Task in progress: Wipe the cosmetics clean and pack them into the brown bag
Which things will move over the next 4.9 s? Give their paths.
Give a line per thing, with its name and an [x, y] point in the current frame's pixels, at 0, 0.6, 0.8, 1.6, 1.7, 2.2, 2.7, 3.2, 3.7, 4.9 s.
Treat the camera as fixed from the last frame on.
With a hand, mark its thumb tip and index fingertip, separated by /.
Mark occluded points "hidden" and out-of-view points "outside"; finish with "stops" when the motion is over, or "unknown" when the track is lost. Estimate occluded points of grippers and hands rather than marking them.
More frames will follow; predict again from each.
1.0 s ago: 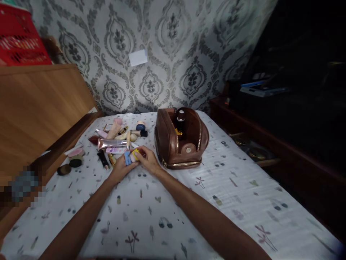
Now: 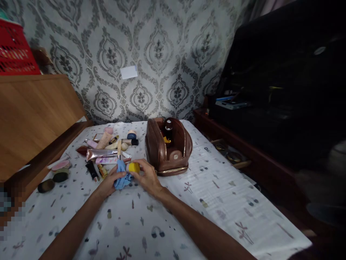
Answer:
blue cloth: [122, 176] [125, 172] [123, 173] [122, 177] [122, 178] [123, 175] [122, 176] [147, 159] [162, 164] [160, 165]
small jar with yellow lid: [133, 168] [132, 169] [131, 171] [127, 169] [128, 170] [130, 172] [129, 168] [157, 149] [172, 128] hidden
left hand: [127, 172]/[131, 163] [133, 175]/[132, 164] [131, 174]/[133, 164] [124, 168]/[133, 168] [125, 169]/[133, 166] [129, 175]/[132, 165] [127, 168]/[130, 162] [149, 148]/[154, 145] [160, 163]/[167, 155] [159, 163]/[170, 153]
right hand: [130, 172]/[130, 163] [134, 164]/[135, 170] [133, 165]/[134, 172] [129, 174]/[129, 164] [129, 173]/[130, 165] [132, 166]/[136, 174] [129, 167]/[132, 166] [158, 152]/[158, 141] [170, 128]/[170, 122] [156, 136]/[157, 133]

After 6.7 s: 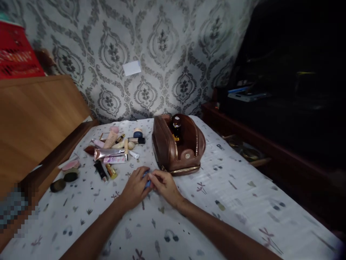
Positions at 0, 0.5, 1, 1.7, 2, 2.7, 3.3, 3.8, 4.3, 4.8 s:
blue cloth: [147, 180] [154, 167] [163, 151] [155, 161] [153, 165] [140, 171] [141, 172] [140, 171] [122, 144] [119, 157]
makeup brush with cream handle: [126, 148] [126, 148] [126, 148] [126, 148] [126, 148] [126, 148] [126, 148] [126, 148] [126, 148] [137, 153]
left hand: [150, 183]/[152, 177] [147, 181]/[153, 174] [156, 155]/[171, 143] [160, 157]/[175, 146] [146, 167]/[157, 153] [138, 174]/[143, 168] [138, 174]/[143, 169] [137, 174]/[142, 169] [124, 146]/[122, 142] [124, 167]/[130, 158]
right hand: [148, 174]/[150, 184] [148, 179]/[152, 189] [154, 172]/[152, 176] [156, 172]/[154, 175] [155, 170]/[155, 175] [151, 170]/[151, 174] [151, 170]/[151, 174] stops

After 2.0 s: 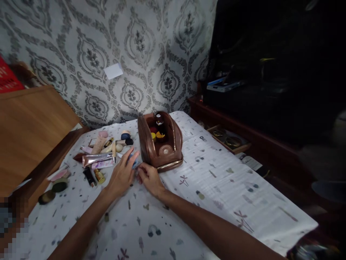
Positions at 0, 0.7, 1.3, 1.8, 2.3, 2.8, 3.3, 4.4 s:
blue cloth: [135, 165] [127, 172] [128, 172] [127, 172] [110, 148] [107, 160] [97, 146] [108, 133]
makeup brush with cream handle: [114, 150] [114, 150] [114, 150] [114, 150] [114, 150] [121, 155] [124, 160] [124, 160]
left hand: [129, 167]/[138, 152] [125, 175]/[129, 169] [125, 175]/[130, 169] [124, 175]/[129, 169] [112, 149]/[110, 145] [112, 170]/[118, 161] [95, 149]/[101, 146] [107, 131]/[109, 129]
right hand: [138, 169]/[138, 174] [134, 170]/[135, 173] [133, 170]/[135, 173] [132, 170]/[135, 173] [131, 171]/[134, 173] [131, 171]/[135, 174] [130, 171]/[134, 175] [132, 169]/[136, 177]

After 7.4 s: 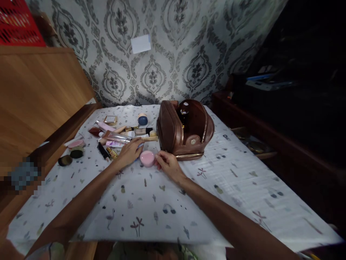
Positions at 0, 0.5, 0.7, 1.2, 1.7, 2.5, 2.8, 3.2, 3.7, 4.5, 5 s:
blue cloth: [141, 146] [141, 154] [142, 158] [142, 161] [147, 169] [146, 164] [146, 162] [144, 163] [144, 166] [144, 167] [144, 169]
round pink jar: [147, 158] [148, 161] [147, 160] [149, 162] [150, 159] [152, 162] [154, 161] [152, 162] [151, 164] [153, 161] [153, 159]
left hand: [142, 145]/[146, 141] [155, 169]/[153, 154] [152, 165]/[149, 152] [149, 162]/[150, 154] [149, 156]/[150, 152] [150, 164]/[152, 154] [154, 166]/[153, 152] [149, 163]/[152, 155] [150, 165]/[151, 157] [155, 167]/[153, 152] [154, 165]/[151, 149]
right hand: [153, 154]/[157, 163] [155, 154]/[157, 162] [154, 154]/[155, 162] [157, 160]/[152, 157] [149, 168]/[153, 154] [158, 159]/[154, 159] [155, 165]/[153, 157] [152, 171]/[152, 158] [148, 176]/[149, 158] [148, 171]/[151, 153] [154, 167]/[151, 149]

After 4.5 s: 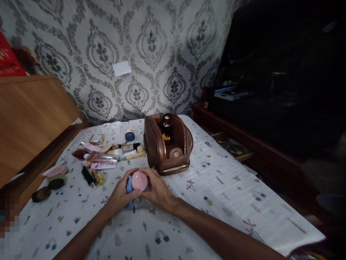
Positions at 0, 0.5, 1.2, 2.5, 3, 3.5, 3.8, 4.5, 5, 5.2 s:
blue cloth: [129, 189] [130, 191] [144, 176] [140, 171] [143, 182] [143, 183] [150, 185] hidden hidden hidden
round pink jar: [139, 181] [140, 179] [156, 160] [150, 163] [150, 164] [154, 169] [163, 171] [189, 129] [162, 138] hidden
left hand: [141, 188]/[138, 170] [141, 186]/[137, 167] [155, 164]/[152, 147] [144, 157]/[150, 154] [144, 153]/[150, 161] [149, 161]/[155, 162] [156, 160]/[165, 165] [162, 157]/[169, 150] [158, 159]/[169, 152] [158, 158]/[170, 152]
right hand: [135, 193]/[137, 172] [141, 187]/[136, 168] [151, 168]/[155, 146] unknown

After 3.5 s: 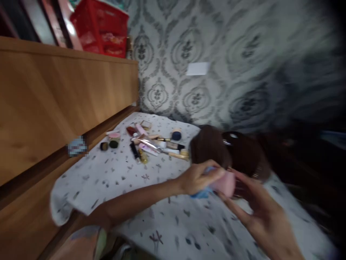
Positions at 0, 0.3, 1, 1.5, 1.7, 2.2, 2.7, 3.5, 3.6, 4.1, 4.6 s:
blue cloth: [203, 188] [217, 195] hidden hidden hidden hidden hidden [226, 179] [228, 179] [198, 179] [185, 179]
round pink jar: [224, 183] [239, 191] [308, 168] [230, 155] hidden hidden hidden [229, 163] stops
left hand: [224, 173]/[224, 176] [243, 178]/[239, 186] [232, 175]/[243, 173] [225, 174]/[244, 175] [225, 174]/[246, 176] [226, 174]/[247, 176] [225, 174]/[248, 176] [226, 174]/[247, 171] [226, 174]/[249, 171] [200, 179]/[209, 171] [182, 179]/[188, 178]
right hand: [221, 191]/[227, 172] [238, 202]/[246, 180] [313, 174]/[313, 162] [229, 158]/[229, 157] [221, 159]/[222, 156] [212, 151]/[214, 148] [214, 155]/[215, 153] [238, 205]/[234, 186] [239, 206]/[235, 186] [251, 214]/[245, 190] [226, 209]/[214, 198]

